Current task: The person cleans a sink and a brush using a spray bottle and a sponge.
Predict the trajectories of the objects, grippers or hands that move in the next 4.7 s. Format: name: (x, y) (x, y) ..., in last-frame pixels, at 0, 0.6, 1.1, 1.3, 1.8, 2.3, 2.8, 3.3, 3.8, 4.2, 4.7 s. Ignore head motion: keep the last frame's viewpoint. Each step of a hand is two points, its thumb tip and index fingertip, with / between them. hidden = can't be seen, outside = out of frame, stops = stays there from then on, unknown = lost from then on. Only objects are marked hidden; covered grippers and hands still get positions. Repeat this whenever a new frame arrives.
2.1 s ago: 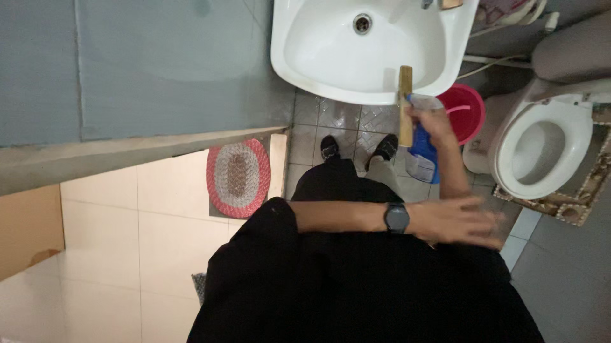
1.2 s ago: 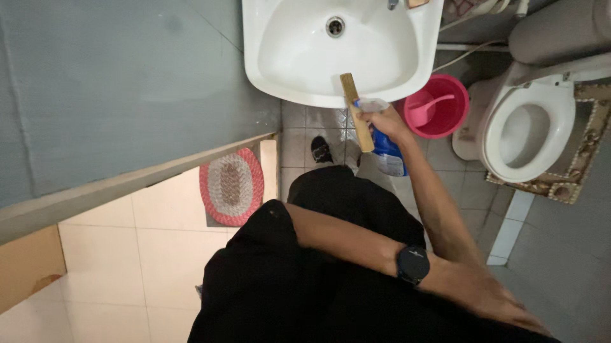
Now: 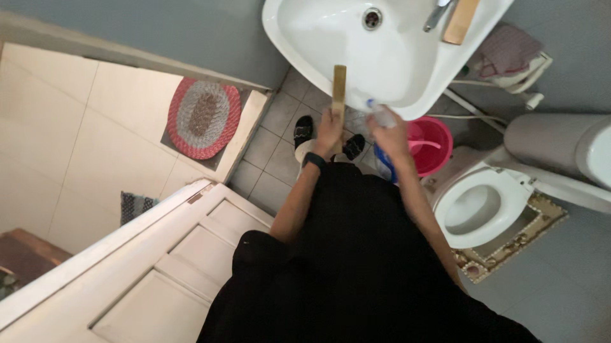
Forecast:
long wooden scrub brush: (338, 107) (274, 84) (245, 52) (259, 59) (239, 46) (271, 66) (253, 46) (280, 54) (291, 43) (295, 41) (296, 39)
blue spray bottle: (385, 152) (351, 129) (312, 112) (295, 101) (311, 111) (325, 120) (314, 110) (337, 90) (369, 54) (408, 44) (363, 9)
left hand: (339, 115)/(339, 116) (273, 96)/(270, 86) (243, 54)/(243, 55) (252, 69)/(254, 71) (234, 46)/(238, 47) (269, 69)/(267, 70) (250, 50)/(250, 49) (277, 58)/(272, 59) (293, 55)/(284, 42) (299, 53)/(289, 43) (301, 52)/(291, 42)
right hand: (366, 120)/(367, 108) (334, 94)/(340, 98) (295, 72)/(304, 74) (278, 62)/(289, 62) (300, 70)/(311, 74) (319, 80)/(328, 84) (299, 74)/(311, 75) (322, 55)/(332, 60) (347, 17)/(360, 20) (355, 9)/(373, 2) outside

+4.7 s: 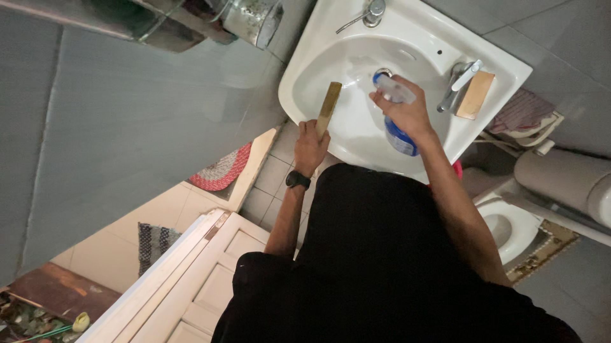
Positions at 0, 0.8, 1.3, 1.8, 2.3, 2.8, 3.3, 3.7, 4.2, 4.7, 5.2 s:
long wooden scrub brush: (323, 121) (323, 120) (321, 121) (322, 120) (320, 120) (321, 121) (320, 123) (320, 124) (325, 91) (343, 78) (330, 79)
blue spray bottle: (399, 124) (410, 105) (397, 107) (376, 95) (380, 93) (380, 94) (375, 93) (372, 93) (368, 113) (369, 121) (370, 116)
left hand: (327, 133)/(317, 123) (326, 134)/(315, 122) (326, 133)/(315, 122) (325, 131)/(314, 120) (325, 132)/(313, 120) (325, 131)/(313, 121) (325, 133)/(312, 122) (324, 134)/(313, 124) (346, 100)/(336, 103) (366, 89)/(362, 84) (364, 89)/(357, 75)
right hand: (371, 96)/(378, 91) (442, 59)/(441, 65) (415, 64)/(412, 64) (365, 46)/(370, 47) (371, 46)/(377, 51) (365, 50)/(372, 56) (367, 46)/(367, 51) (374, 41)/(375, 57) (385, 54)/(368, 76) (369, 84)/(371, 78) (356, 112)/(358, 95)

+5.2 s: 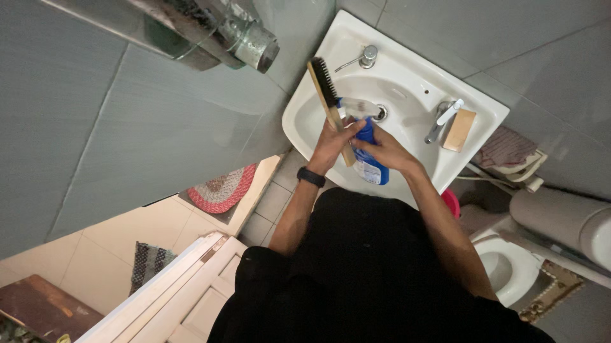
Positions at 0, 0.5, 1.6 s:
right hand: (354, 142)/(357, 127) (355, 139)/(358, 122) (363, 125)/(362, 118)

